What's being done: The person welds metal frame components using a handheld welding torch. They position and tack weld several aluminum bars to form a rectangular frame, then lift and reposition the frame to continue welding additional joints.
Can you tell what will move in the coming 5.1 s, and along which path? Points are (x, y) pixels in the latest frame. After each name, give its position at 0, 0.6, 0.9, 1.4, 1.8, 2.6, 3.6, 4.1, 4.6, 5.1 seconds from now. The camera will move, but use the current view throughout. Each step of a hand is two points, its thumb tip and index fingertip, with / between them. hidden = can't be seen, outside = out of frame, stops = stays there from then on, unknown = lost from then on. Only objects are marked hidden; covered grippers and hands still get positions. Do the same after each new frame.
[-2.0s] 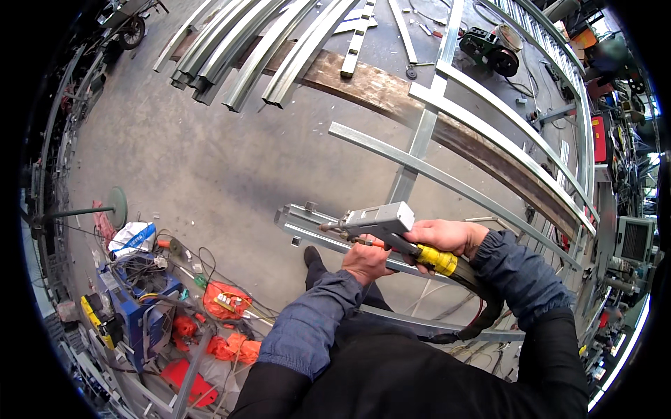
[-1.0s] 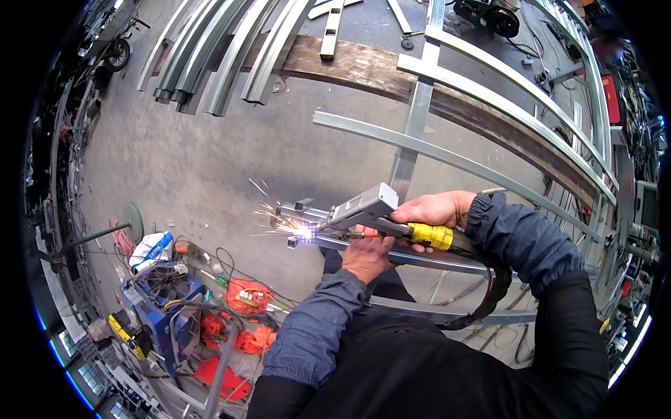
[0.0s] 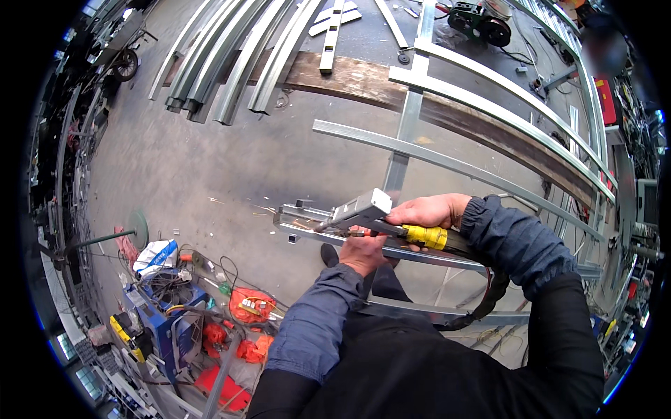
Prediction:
handheld welding torch with silver body and yellow grip: (369, 215) (541, 268) (536, 310) (506, 358) (522, 347) (510, 310) stops
left hand: (394, 252)/(388, 231) (405, 246)/(394, 226) (420, 249)/(411, 232) (420, 242)/(416, 222) (454, 269)/(464, 240) stops
right hand: (384, 215)/(381, 237) (555, 284)/(520, 268) (539, 330)/(521, 316) (502, 374)/(494, 361) (521, 365)/(526, 342) (518, 325)/(514, 309) stops

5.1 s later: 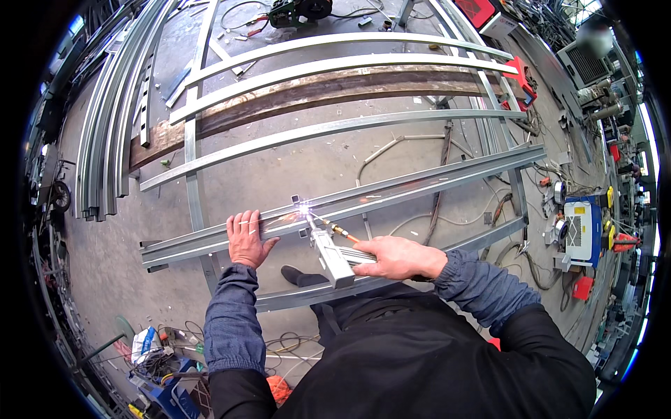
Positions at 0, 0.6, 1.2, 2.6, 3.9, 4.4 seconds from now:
handheld welding torch with silver body and yellow grip: (334, 256) (336, 256) (404, 238) (346, 175) (358, 179) (462, 245)
left hand: (277, 239)/(256, 211) (277, 238)/(255, 211) (278, 229)/(260, 212) (252, 209)/(249, 219) (250, 209)/(249, 219) (254, 218)/(249, 212)
right hand: (357, 271)/(357, 254) (358, 271)/(357, 252) (418, 257)/(406, 255) (360, 167)/(365, 189) (374, 174)/(383, 190) (475, 259)/(460, 255)

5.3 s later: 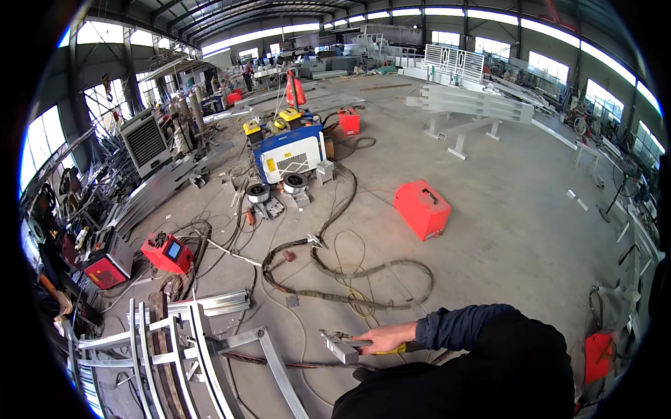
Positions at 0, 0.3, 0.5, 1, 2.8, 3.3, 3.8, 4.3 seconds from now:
handheld welding torch with silver body and yellow grip: (344, 347) (323, 326) (302, 332) (222, 354) (229, 407) stops
right hand: (359, 353)/(352, 339) (338, 331)/(331, 319) (313, 337)/(310, 324) (232, 354)/(233, 350) (231, 399)/(236, 395) stops

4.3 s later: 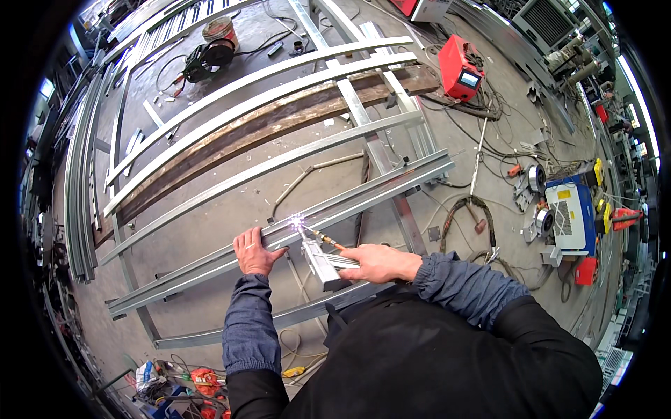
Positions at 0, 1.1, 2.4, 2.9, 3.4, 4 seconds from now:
handheld welding torch with silver body and yellow grip: (324, 264) (331, 260) (327, 184) (325, 182) (328, 181) (332, 181)
left hand: (284, 249)/(259, 229) (285, 251)/(260, 229) (262, 227)/(260, 233) (259, 229)/(259, 233) stops
right hand: (341, 275)/(343, 260) (351, 267)/(347, 255) (338, 176)/(349, 193) (335, 174)/(345, 194) (337, 173)/(357, 188) (342, 174)/(360, 188)

